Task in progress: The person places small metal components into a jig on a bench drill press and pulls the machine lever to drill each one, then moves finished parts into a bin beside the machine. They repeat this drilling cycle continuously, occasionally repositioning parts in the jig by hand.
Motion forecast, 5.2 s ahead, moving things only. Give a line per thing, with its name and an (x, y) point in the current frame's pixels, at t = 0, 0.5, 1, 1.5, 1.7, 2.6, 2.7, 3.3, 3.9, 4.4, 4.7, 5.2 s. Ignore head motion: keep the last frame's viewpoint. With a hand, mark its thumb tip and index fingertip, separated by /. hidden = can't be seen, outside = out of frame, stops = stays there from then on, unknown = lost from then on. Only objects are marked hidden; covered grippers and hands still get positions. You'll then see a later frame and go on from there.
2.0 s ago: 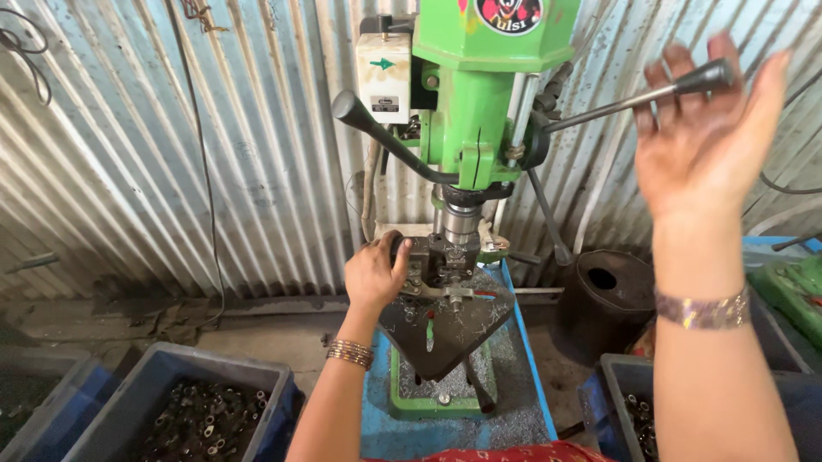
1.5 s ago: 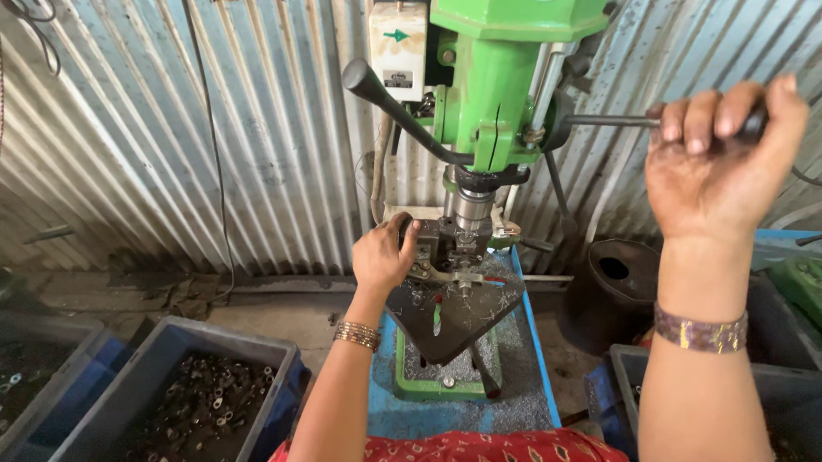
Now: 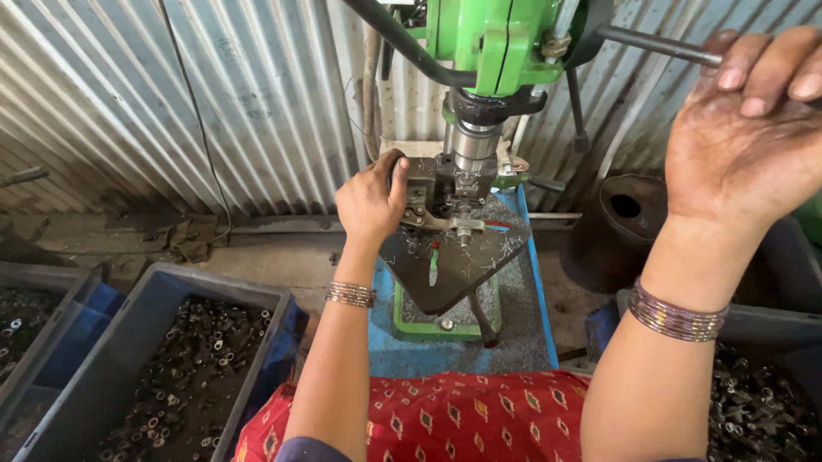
drill press feed lever: (687, 51) (683, 55) (677, 58) (681, 59) (678, 60) (671, 71) (669, 71) (644, 107) outside outside outside outside
metal toggle clamp: (426, 221) (427, 221) (426, 220) (427, 220) (427, 220) (428, 221) (428, 220) (426, 221) (399, 231) stops
left hand: (404, 159)/(398, 154) (404, 159)/(399, 154) (400, 159)/(399, 152) (399, 159)/(399, 154) (398, 158)/(398, 154) (396, 158)/(396, 153) (395, 158)/(395, 152) (395, 156)/(396, 150) (436, 201)/(452, 192) (473, 221)/(457, 208) (559, 279)/(533, 237) (469, 239)/(454, 216)
right hand: (821, 67)/(745, 141) (810, 74)/(735, 147) (793, 82)/(727, 150) (778, 85)/(719, 155) (773, 89)/(717, 155) (781, 101)/(722, 163) (779, 103)/(721, 164) (763, 145)/(708, 192) outside outside outside outside

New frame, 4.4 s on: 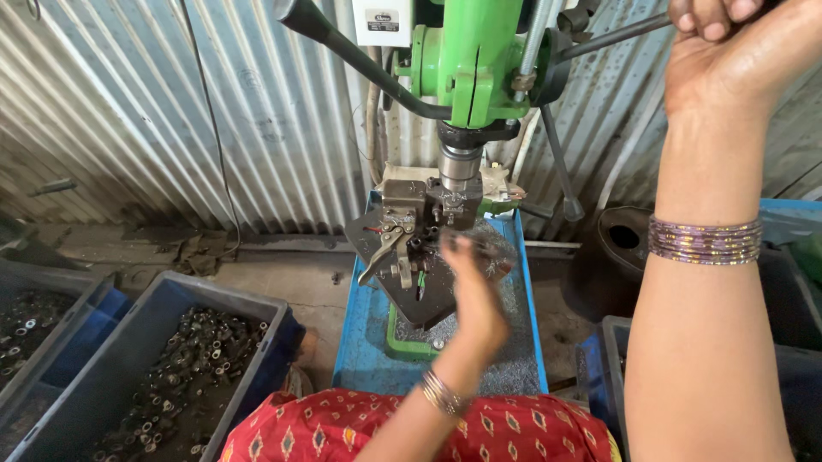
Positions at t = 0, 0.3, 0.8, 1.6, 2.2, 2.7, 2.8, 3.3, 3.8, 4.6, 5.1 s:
drill press feed lever: (640, 28) (641, 29) (639, 34) (646, 34) (645, 34) (645, 34) (643, 37) (642, 51) (637, 85) (633, 93) (634, 99)
metal toggle clamp: (390, 249) (390, 249) (390, 249) (390, 249) (390, 249) (390, 249) (382, 255) (420, 242) stops
small metal component: hidden (419, 245) (421, 247) (440, 249) (440, 238) hidden hidden hidden hidden hidden hidden
left hand: (463, 242)/(450, 230) (545, 302)/(522, 260) (462, 261)/(448, 238) (453, 250)/(449, 239) (453, 238)/(442, 232) (459, 247)/(453, 231) (410, 237)/(399, 219) (413, 189)/(396, 179) (413, 186)/(400, 177) (409, 184)/(398, 177) (407, 184)/(396, 177)
right hand: outside/(747, 36) outside/(754, 28) outside/(754, 26) outside/(740, 41) outside/(733, 48) outside/(732, 50) outside/(731, 53) (794, 14)/(730, 78) (724, 91)/(671, 150) (738, 111)/(678, 168) (760, 116)/(691, 171)

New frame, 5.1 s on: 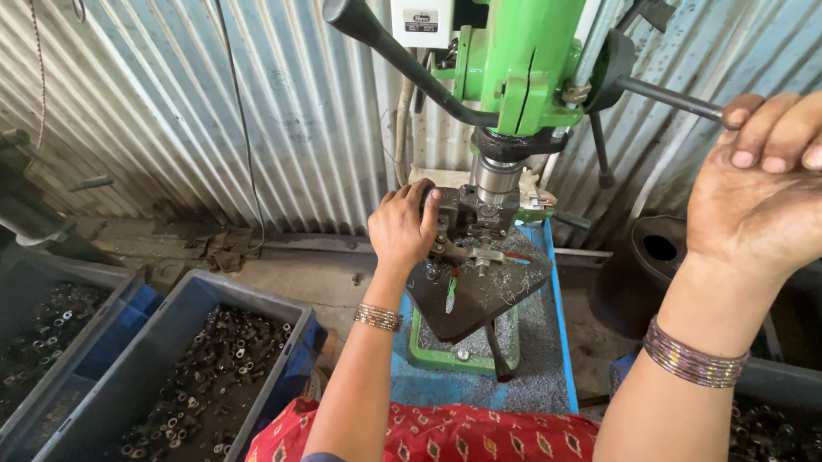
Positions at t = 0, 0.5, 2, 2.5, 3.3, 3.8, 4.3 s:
drill press feed lever: (696, 108) (692, 111) (689, 124) (687, 129) (674, 142) (700, 88) (692, 32)
metal toggle clamp: (448, 249) (448, 249) (447, 249) (447, 249) (447, 248) (447, 250) (417, 254)
left hand: (436, 190)/(425, 182) (435, 190)/(425, 180) (434, 190)/(424, 181) (432, 190)/(426, 183) (431, 190)/(427, 182) (433, 207)/(400, 184) (458, 231)/(481, 221)
right hand: outside/(760, 188) outside/(761, 194) outside/(753, 216) outside/(754, 221) outside/(733, 237) outside/(805, 145) outside

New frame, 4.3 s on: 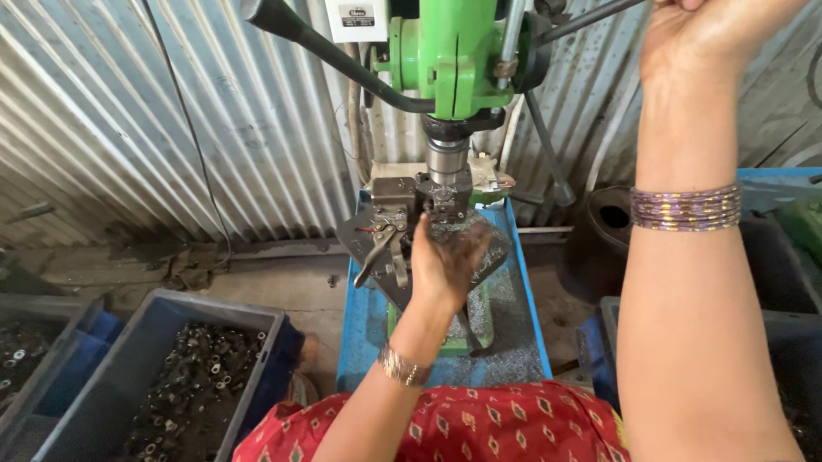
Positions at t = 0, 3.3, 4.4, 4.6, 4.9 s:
drill press feed lever: (614, 8) (598, 15) (626, 21) (626, 44) (626, 58)
metal toggle clamp: (387, 246) (387, 246) (412, 235) stops
left hand: (422, 219)/(444, 207) (439, 225)/(431, 221) (393, 180)/(385, 175) stops
right hand: outside/(724, 8) outside/(722, 11) outside/(717, 48) (721, 38)/(695, 89) (701, 66)/(677, 117)

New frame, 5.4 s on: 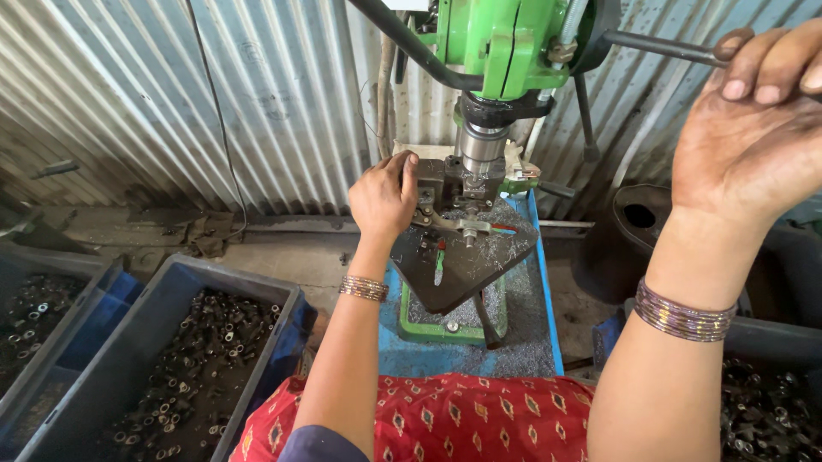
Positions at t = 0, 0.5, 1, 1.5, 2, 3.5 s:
drill press feed lever: (687, 53) (688, 57) (690, 62) (687, 64) (686, 67) (680, 83)
right hand: (773, 71)/(732, 126) (764, 84)/(726, 134) (758, 91)/(723, 142) (758, 96)/(720, 146) (748, 103)/(715, 152) (741, 129)/(708, 172)

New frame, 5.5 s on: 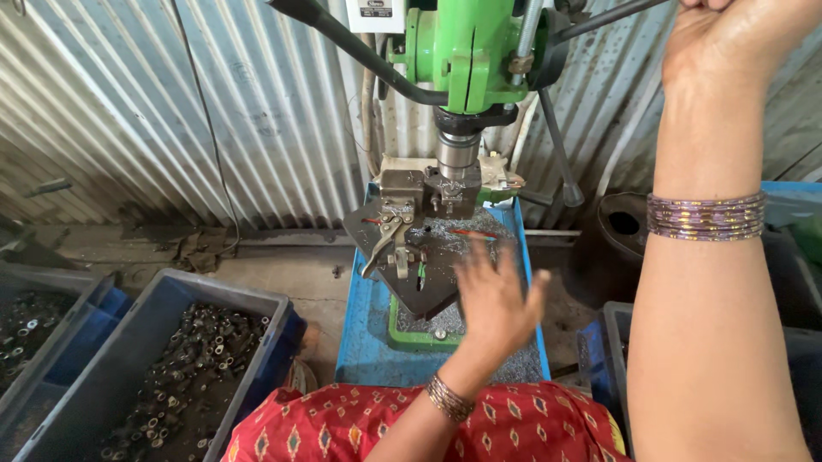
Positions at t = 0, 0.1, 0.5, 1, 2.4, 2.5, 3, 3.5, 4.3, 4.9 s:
drill press feed lever: hidden (631, 7) (629, 11) (628, 11) (632, 10) (632, 9) (633, 8) (636, 29) (635, 62) (636, 68)
metal toggle clamp: (392, 235) (392, 235) (392, 235) (392, 235) (392, 235) (392, 235) (390, 231) (419, 227) stops
small metal component: hidden hidden hidden (419, 249) (439, 230) (438, 226) hidden hidden hidden hidden
left hand: (543, 274)/(499, 239) (510, 263)/(455, 232) (539, 282)/(512, 246) (456, 269)/(432, 247) (446, 227)/(433, 217) (446, 224)/(429, 218) (396, 207)/(387, 195) (412, 174)/(391, 167) (399, 169)/(391, 166) (398, 171)/(392, 166)

